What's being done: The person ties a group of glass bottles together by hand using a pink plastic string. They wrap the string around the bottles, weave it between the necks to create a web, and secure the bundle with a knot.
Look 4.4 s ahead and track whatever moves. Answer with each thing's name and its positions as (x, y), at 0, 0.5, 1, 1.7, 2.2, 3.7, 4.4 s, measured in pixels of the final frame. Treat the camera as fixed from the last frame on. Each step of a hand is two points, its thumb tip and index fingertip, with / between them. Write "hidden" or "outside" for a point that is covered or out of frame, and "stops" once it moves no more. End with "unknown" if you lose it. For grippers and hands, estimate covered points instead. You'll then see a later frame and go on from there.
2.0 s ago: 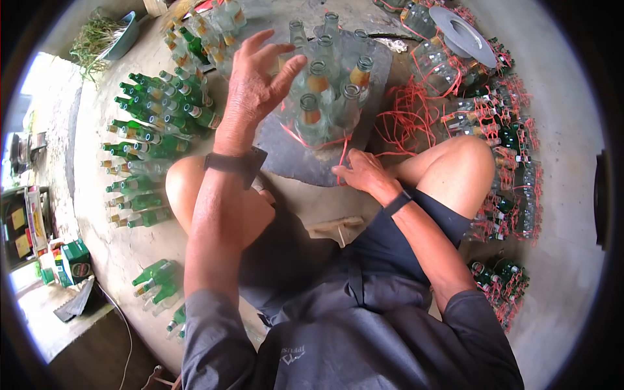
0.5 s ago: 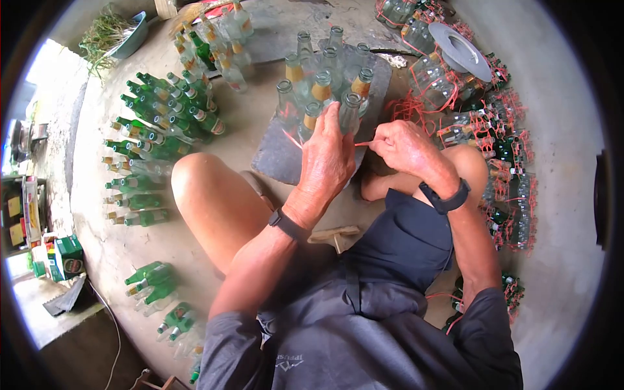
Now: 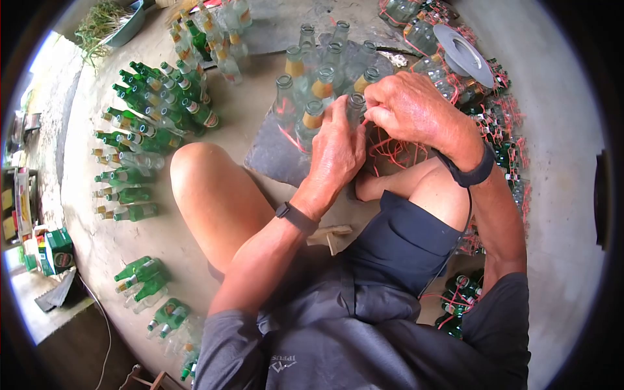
pink plastic string: (365, 121) (346, 100) (347, 96) (351, 100) (364, 96) (349, 108) (347, 114)
left hand: (358, 128)/(342, 94) (355, 122)/(345, 97) (354, 122)/(344, 99) (354, 121)/(345, 100) (354, 121)/(345, 101) (362, 142)/(363, 133) (357, 150)/(358, 132)
right hand: (377, 110)/(387, 109) (353, 90)/(360, 86) (356, 89)/(361, 85) (362, 87)/(371, 87) (372, 98)/(380, 103) (187, 293)/(171, 216) (354, 153)/(363, 121)

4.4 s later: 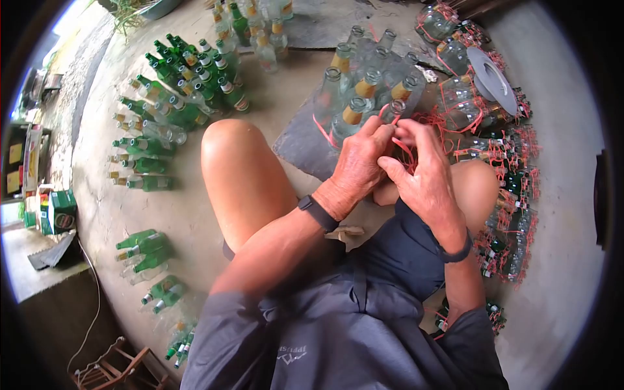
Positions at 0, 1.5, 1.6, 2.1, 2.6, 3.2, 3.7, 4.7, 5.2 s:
pink plastic string: (390, 115) (362, 69) (350, 66) (332, 75) (324, 88) (326, 95) (325, 87) (336, 113) (348, 120)
left hand: (393, 151)/(396, 134) (369, 120)/(381, 128) (366, 120)/(380, 127) (352, 118)/(373, 128) (347, 119)/(369, 128) unknown
right hand: (393, 152)/(407, 124) (420, 20)/(421, 27) (398, 15)/(400, 22) (343, 20)/(349, 22) (340, 33)/(349, 35) (356, 33)/(369, 36) (368, 32)/(376, 40) (403, 55)/(396, 55) (415, 69)/(409, 60)

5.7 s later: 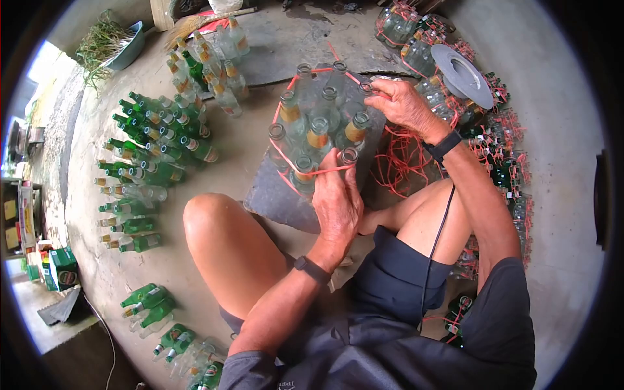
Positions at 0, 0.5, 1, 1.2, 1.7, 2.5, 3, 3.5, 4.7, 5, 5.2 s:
pink plastic string: (304, 174) (307, 171) (309, 170) (308, 170) (309, 169) (312, 168) (313, 168) (314, 169) stops
right hand: (367, 102)/(373, 96) (369, 110)/(378, 102) (362, 134)/(370, 99) (361, 132)/(370, 99) (358, 134)/(374, 107) (370, 161)/(375, 160) (362, 189)/(363, 187) (356, 195)/(357, 192) (337, 152)/(343, 144) (339, 146)/(342, 139) (346, 142)/(350, 135)

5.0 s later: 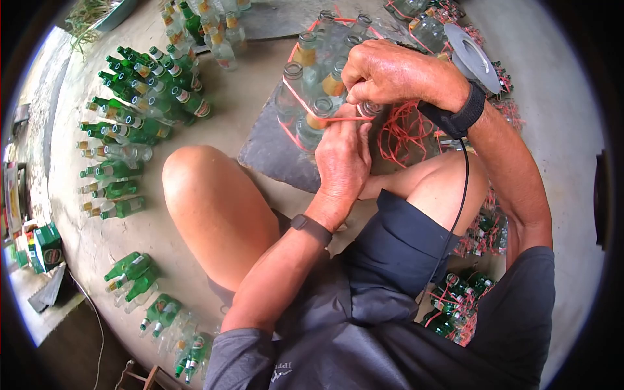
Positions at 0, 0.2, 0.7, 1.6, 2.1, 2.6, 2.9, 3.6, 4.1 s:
pink plastic string: (333, 119) (333, 119) (339, 117) (335, 116) (341, 118) (337, 117) (340, 115) (356, 101) (354, 100)
left hand: (365, 128)/(356, 105) (365, 126)/(358, 104) (363, 126)/(358, 106) (355, 139)/(350, 108) (367, 225)/(370, 205) (364, 234)/(363, 223) (372, 268)/(372, 251) (279, 305)/(274, 296) (250, 269)/(241, 235)
right hand: (360, 96)/(363, 89) (368, 92)/(371, 87) (383, 103)/(376, 98) (373, 120)/(376, 101) (373, 116)/(371, 104) (372, 123)/(375, 102) (371, 119)/(372, 102) (392, 111)/(388, 92) (390, 110)/(387, 92)

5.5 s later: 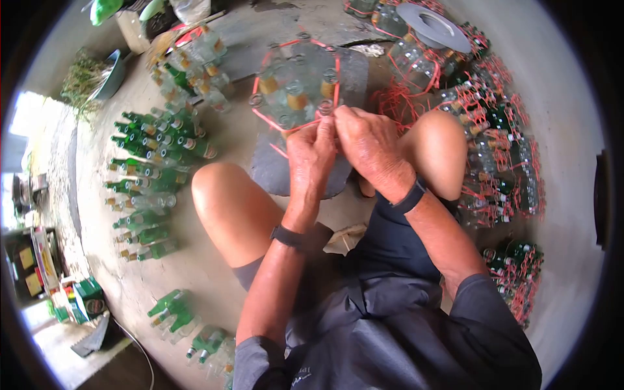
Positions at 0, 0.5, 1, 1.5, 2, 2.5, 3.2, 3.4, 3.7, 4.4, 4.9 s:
pink plastic string: (307, 125) (329, 114) (340, 106) (333, 104) (329, 107) (346, 111) (322, 123) (308, 127) (303, 129) (301, 128) (298, 128)
left hand: (328, 115)/(338, 129) (326, 120)/(328, 124) (334, 124)/(332, 126) (319, 139)/(319, 129) (297, 148)/(304, 136) (316, 127)/(318, 128) (315, 137)/(316, 140) (305, 137)/(302, 141) (300, 135)/(297, 138) (297, 133)/(296, 148) (296, 133)/(297, 144)
right hand: (338, 119)/(345, 123) (336, 184)/(336, 169) (332, 217)/(340, 217) (327, 235)/(333, 232) (358, 221)/(360, 210) (387, 223)/(391, 212) (367, 105)/(357, 96) (322, 100)/(311, 98) (313, 110)/(312, 112) (307, 118)/(303, 119) (307, 120)/(302, 114)

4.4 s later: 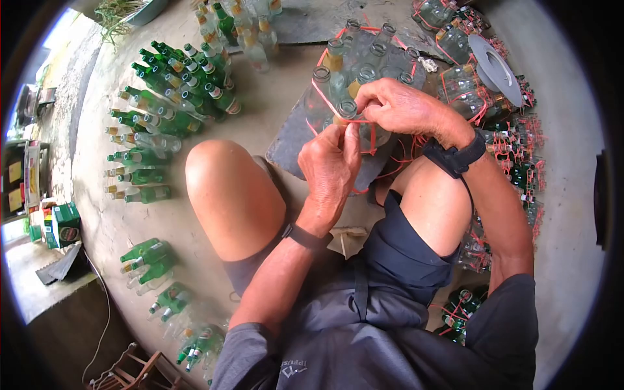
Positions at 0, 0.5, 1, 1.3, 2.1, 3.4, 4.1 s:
pink plastic string: (357, 121) (357, 120) (364, 121) (364, 119) (370, 120) (376, 117) (379, 117)
left hand: (353, 124)/(345, 139) (352, 124)/(347, 136) (364, 126)/(367, 131) (364, 123)/(374, 131) (371, 121)/(380, 130) (370, 120)/(378, 140) (372, 123)/(382, 135)
right hand: (367, 113)/(360, 112) (371, 117)/(367, 108) (378, 117)/(371, 114) (374, 120)/(371, 116) (385, 109)/(374, 110) (395, 108)/(396, 99) (394, 88)/(396, 78)

